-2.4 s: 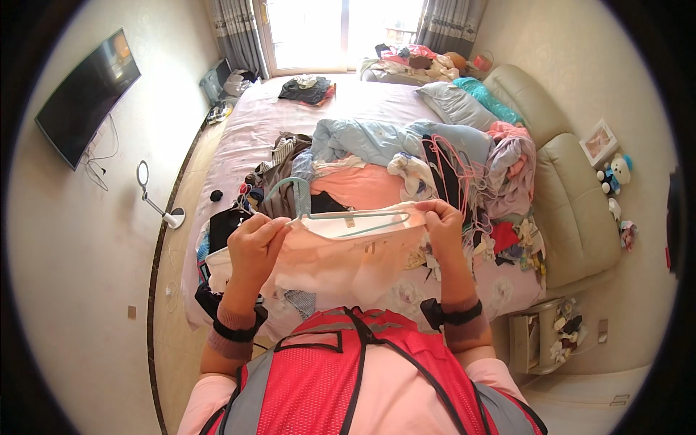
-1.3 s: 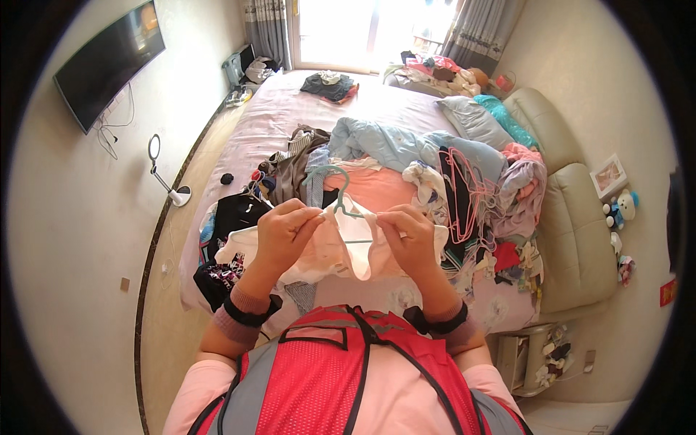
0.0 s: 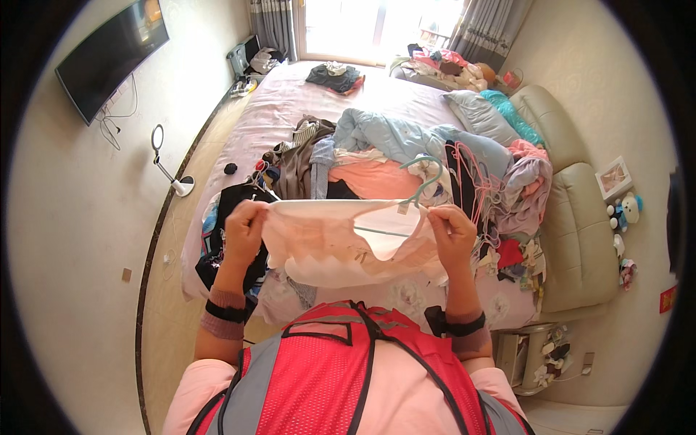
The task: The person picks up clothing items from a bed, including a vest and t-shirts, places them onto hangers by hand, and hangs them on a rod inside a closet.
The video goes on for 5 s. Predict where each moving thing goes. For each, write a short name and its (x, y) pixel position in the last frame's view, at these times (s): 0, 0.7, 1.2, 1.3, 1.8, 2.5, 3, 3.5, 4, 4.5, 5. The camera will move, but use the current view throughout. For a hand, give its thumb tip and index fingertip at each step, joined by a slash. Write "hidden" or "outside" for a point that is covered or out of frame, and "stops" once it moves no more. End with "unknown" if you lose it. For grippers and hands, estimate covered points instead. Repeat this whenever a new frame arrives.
white t-shirt: (343, 252) (364, 256) (360, 262) (359, 264) (344, 261) (329, 270) (341, 285) (337, 250) (337, 233) (352, 243) (346, 239)
teal plastic hanger: (411, 204) (347, 198) (349, 219) (346, 215) (340, 216) (351, 209) (371, 230) (412, 211) (418, 212) (436, 234) (424, 222)
black printed t-shirt on a hanger: (223, 239) (223, 239) (223, 239) (223, 239) (223, 239) (223, 239) (223, 239) (223, 239) (223, 239) (232, 226) (224, 240)
left hand: (261, 209)/(264, 207) (314, 206)/(313, 201) (314, 216)/(317, 212) (310, 215)/(314, 212) (305, 216)/(304, 211) (302, 210)/(301, 209) (326, 231)/(321, 218) (258, 219)/(255, 212) (266, 204)/(262, 202) (282, 196)/(275, 196) (248, 214)/(244, 212)
right hand: (433, 215)/(434, 213) (429, 221)/(429, 214) (441, 219)/(438, 220) (439, 219)/(437, 216) (419, 227)/(418, 225) (421, 228)/(417, 222) (413, 249)/(412, 245) (435, 244)/(435, 239) (427, 249)/(427, 246) (436, 276)/(435, 274) (426, 262)/(426, 259)

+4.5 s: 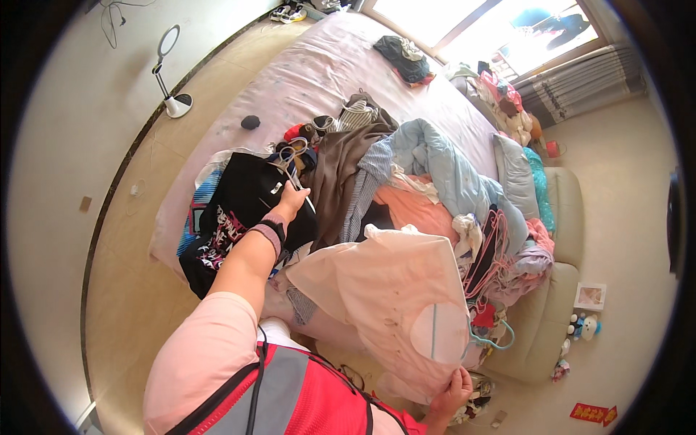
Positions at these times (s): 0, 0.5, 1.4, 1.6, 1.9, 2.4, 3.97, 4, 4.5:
white t-shirt: (386, 299) (383, 296) (448, 325) (462, 330) (479, 341) (439, 389) (466, 405) (466, 406) (459, 424)
teal plastic hanger: (471, 335) (466, 318) (484, 327) (481, 330) (489, 331) (481, 357) (504, 395) (503, 395) (481, 423)
black printed t-shirt on a hanger: (239, 212) (228, 233) (421, 374) (458, 390) (452, 377) (444, 404) (482, 406) (484, 405) (489, 414)
left hand: (310, 190)/(299, 182) (266, 205)/(259, 198) (439, 351)/(458, 329) (468, 374)/(480, 349) (458, 366)/(469, 344) (450, 385)/(477, 364) (444, 382)/(461, 374) (445, 382)/(461, 375) (467, 388)/(479, 387)
right hand: (457, 372)/(456, 367) (453, 355)/(452, 350) (449, 363)/(458, 351) (444, 364)/(455, 352) (440, 371)/(454, 357) (473, 364)/(478, 352) (491, 405)/(508, 388) (489, 406)/(508, 388) (460, 432)/(486, 422)

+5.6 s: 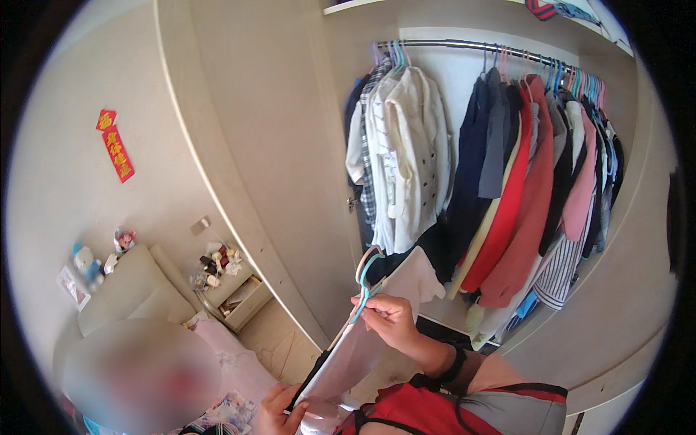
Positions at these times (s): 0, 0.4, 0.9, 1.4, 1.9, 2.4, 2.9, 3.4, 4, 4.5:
white t-shirt: (359, 353) (404, 291) (409, 229) (401, 187) (407, 131) (421, 139) (415, 138) (405, 145) (401, 121) hidden
teal plastic hanger: (361, 304) (397, 243) (414, 173) (413, 120) (418, 45) (420, 50) (410, 56) (402, 61) hidden hidden
black printed t-shirt on a hanger: (313, 372) (357, 302) (378, 227) (378, 166) (385, 238) (401, 222) (401, 225) (395, 222) hidden hidden
left hand: (304, 402)/(303, 389) (349, 344)/(346, 329) (367, 265)/(363, 252) (373, 194)/(364, 186) (375, 75)/(371, 87) (408, 81)/(399, 92) (396, 87)/(386, 96) (390, 107)/(379, 101) (336, 243)/(330, 237) (318, 420)/(309, 422)
right hand: (362, 312)/(353, 301) (394, 254)/(386, 246) (408, 180)/(400, 175) (409, 126)/(401, 127) (412, 54)/(408, 57) (418, 55)/(416, 57) (407, 56)/(408, 63) (392, 70)/(405, 73) (370, 169)/(359, 151) (327, 294)/(320, 295)

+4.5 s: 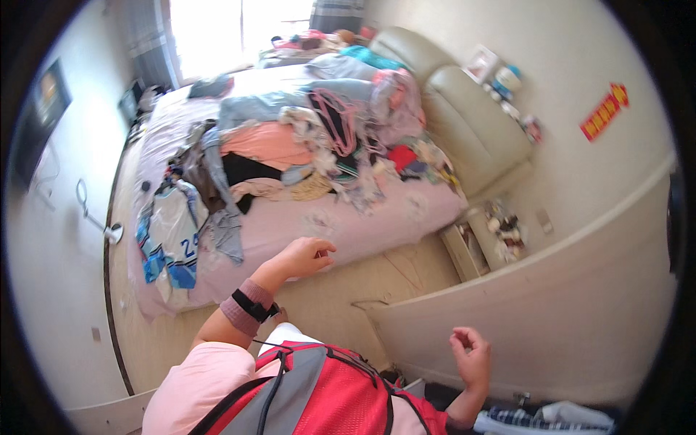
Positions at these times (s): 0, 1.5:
left hand: (330, 262)/(333, 254) (173, 259)/(169, 256)
right hand: (454, 340)/(456, 332) (248, 172)/(244, 168)

